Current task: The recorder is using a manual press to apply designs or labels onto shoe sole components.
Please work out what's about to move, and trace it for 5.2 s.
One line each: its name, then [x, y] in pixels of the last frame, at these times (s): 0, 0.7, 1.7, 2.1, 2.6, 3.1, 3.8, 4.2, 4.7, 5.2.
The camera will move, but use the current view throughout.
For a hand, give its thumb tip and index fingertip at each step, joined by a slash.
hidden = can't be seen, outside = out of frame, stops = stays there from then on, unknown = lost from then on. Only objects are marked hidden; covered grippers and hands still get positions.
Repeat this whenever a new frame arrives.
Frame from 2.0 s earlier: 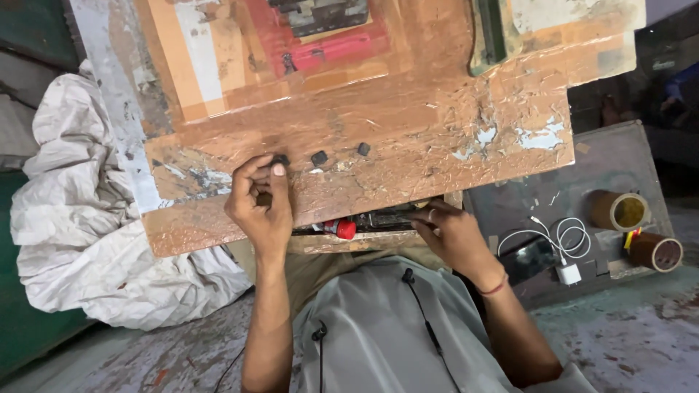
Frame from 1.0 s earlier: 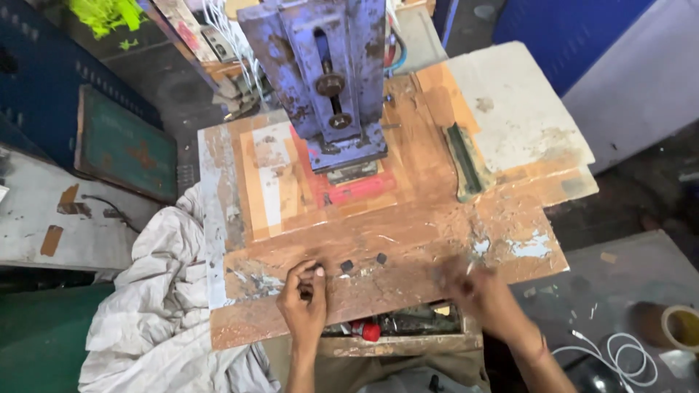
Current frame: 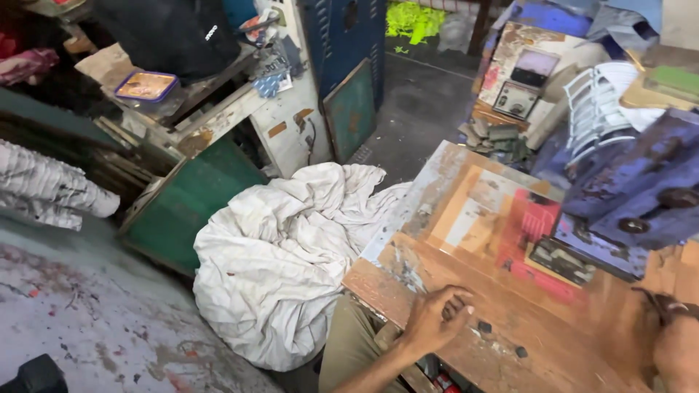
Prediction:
small metal cutter blade: hidden [515, 332] [622, 381] outside hidden hidden hidden [609, 381] [624, 388] [632, 371]
left hand: [472, 310]/[471, 296] [515, 349]/[521, 313] [449, 304]/[453, 301] [343, 250]/[341, 248] [308, 260]/[308, 265] [291, 274]/[294, 274] [279, 281]/[283, 269] [284, 276]/[287, 265] [371, 219]/[373, 212] [599, 225]/[601, 202]

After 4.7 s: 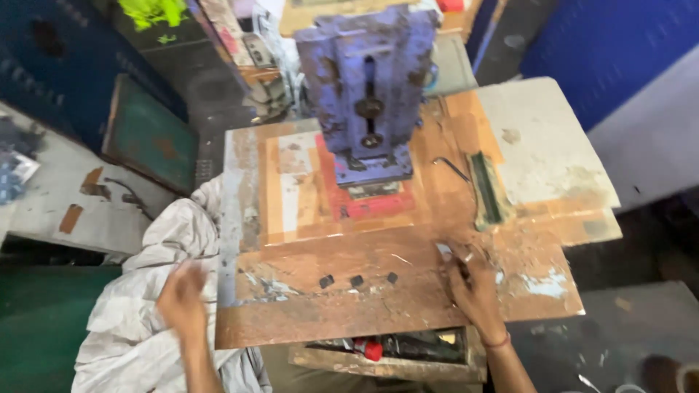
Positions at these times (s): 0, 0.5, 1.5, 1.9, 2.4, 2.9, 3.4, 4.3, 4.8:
red and blue sheet: [366, 203] [366, 203] [366, 203] [366, 203] [366, 203] [365, 198] [352, 200] [352, 190] [354, 194]
small metal cutter blade: [444, 251] [442, 233] [410, 129] [407, 127] hidden hidden hidden hidden [372, 214]
left hand: [192, 275]/[191, 266] [370, 131]/[359, 111] [322, 185]/[314, 167] [352, 148]/[347, 134] [346, 156]/[343, 142] [328, 179]/[330, 170] [328, 183]/[322, 176] [331, 172]/[325, 165] [332, 174]/[326, 169]
right hand: [450, 260]/[445, 241] [444, 241]/[445, 230] [398, 140]/[399, 141] [404, 140]/[404, 142] [404, 153]/[403, 153] [415, 190]/[416, 189] [421, 213]/[422, 213] [349, 228]/[335, 223] [386, 226]/[372, 216]

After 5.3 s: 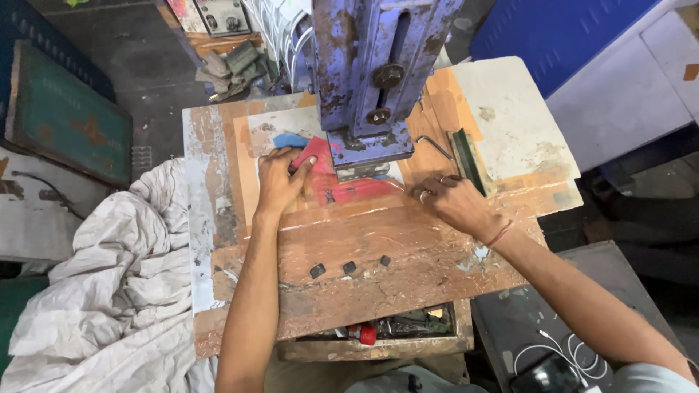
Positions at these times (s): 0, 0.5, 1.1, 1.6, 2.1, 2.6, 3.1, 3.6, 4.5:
red and blue sheet: [341, 180] [302, 173] [259, 180] [267, 163] [289, 127] outside [219, 283] [262, 265] [271, 279]
small metal cutter blade: [398, 186] [424, 203] [417, 210] [416, 214] [416, 214] [418, 209] [419, 214] hidden hidden
brown tape strip with blue backing: hidden hidden hidden hidden hidden hidden hidden [208, 287] [209, 264]
left hand: [314, 159]/[306, 154] [275, 144]/[273, 142] [197, 162]/[214, 172] [232, 169]/[180, 137] [239, 104]/[220, 74] outside [278, 309]/[286, 292] [314, 332]/[301, 311] [212, 238]/[207, 237]
right hand: [430, 200]/[416, 192] [429, 206]/[426, 196] [420, 215]/[419, 206] [419, 218]/[418, 210] [419, 218]/[419, 210] [421, 216]/[419, 207] [422, 218]/[420, 210] [433, 330]/[429, 322] [251, 236]/[233, 230]

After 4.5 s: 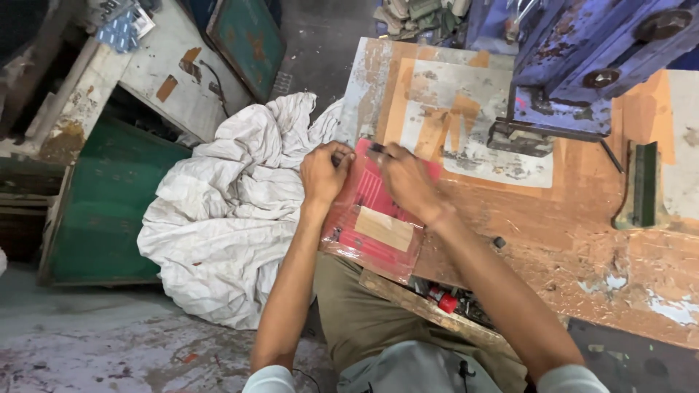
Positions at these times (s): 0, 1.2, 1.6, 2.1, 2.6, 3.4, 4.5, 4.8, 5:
red and blue sheet: [380, 213] [382, 215] [388, 210] [385, 196] [382, 200] [378, 205] [382, 204] [382, 204] [383, 217]
brown tape strip with blue backing: [341, 175] [340, 275] [334, 263] [373, 311] [361, 317] [350, 328] [360, 302] hidden hidden
tan and clear tape strip: [384, 228] [383, 231] [382, 229] [371, 237] [362, 240] [355, 243] [365, 234] [365, 234] [370, 253]
left hand: [351, 155]/[348, 152] [311, 336]/[314, 327] [338, 337]/[336, 325] outside/[351, 392] outside outside [362, 338]/[350, 329] [315, 250]/[288, 266] [349, 241]/[345, 212]
right hand: [387, 165]/[372, 154] [371, 163]/[363, 156] [358, 186]/[356, 165] [339, 209]/[344, 184] [336, 206]/[345, 183] [332, 208]/[344, 186] [393, 321]/[389, 297] [369, 292]/[361, 285] [374, 298]/[365, 291]

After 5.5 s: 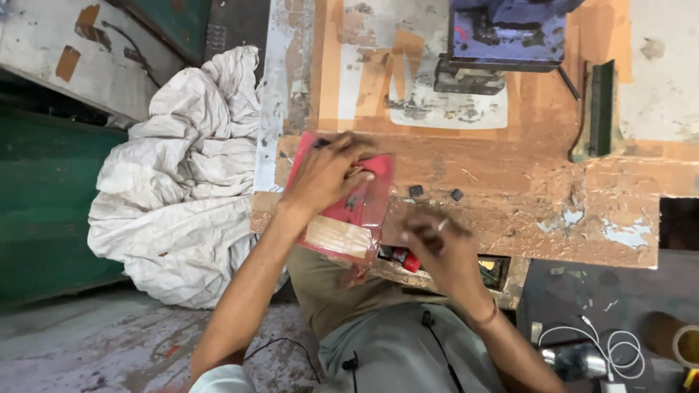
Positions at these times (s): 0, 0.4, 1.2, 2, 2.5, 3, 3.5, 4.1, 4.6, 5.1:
red and blue sheet: [341, 196] [322, 214] [301, 203] [308, 179] [305, 182] [304, 186] [301, 180] [298, 183] [297, 185] [301, 181]
tan and clear tape strip: [340, 236] [326, 246] [317, 231] [328, 206] [320, 211] [320, 218] [306, 217] [306, 227] [301, 233] [308, 230]
left hand: [371, 178]/[371, 146] [325, 191]/[316, 179] [320, 151]/[306, 148] [316, 123]/[299, 127] [316, 124]/[298, 126] [320, 126]/[304, 128] [304, 120]/[293, 110] [293, 119]/[285, 109] [303, 122]/[291, 112] [300, 120]/[292, 112]
right hand: [403, 237]/[410, 216] [362, 205]/[368, 176] [333, 167]/[334, 159] [374, 271]/[369, 256] [353, 214]/[349, 208] [361, 238]/[344, 221] [313, 230]/[312, 192] [314, 224]/[292, 220] [314, 239]/[304, 229] [316, 237]/[301, 226]

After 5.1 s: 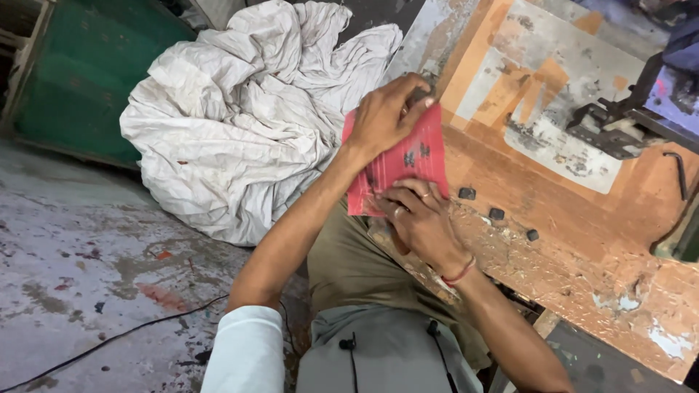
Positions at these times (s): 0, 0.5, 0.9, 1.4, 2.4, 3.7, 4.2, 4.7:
red and blue sheet: [398, 158] [397, 163] [397, 163] [398, 167] [394, 157] [410, 209] [411, 187] [413, 178]
tan and clear tape strip: [378, 207] [389, 212] [402, 220] [430, 227] [409, 204] [434, 238] [421, 225] hidden
left hand: [428, 99]/[424, 87] [440, 119]/[430, 104] [442, 126]/[434, 107] [447, 136]/[439, 117] [438, 181]/[439, 153] [445, 189]/[444, 184] [441, 176]/[431, 171] [420, 167]/[411, 163]
right hand: [389, 219]/[380, 201] [403, 235]/[391, 219] [412, 243]/[407, 232] [441, 255]/[436, 246] [446, 208]/[447, 199] [460, 226]/[460, 206] [446, 233]/[450, 214] [434, 221]/[442, 211]

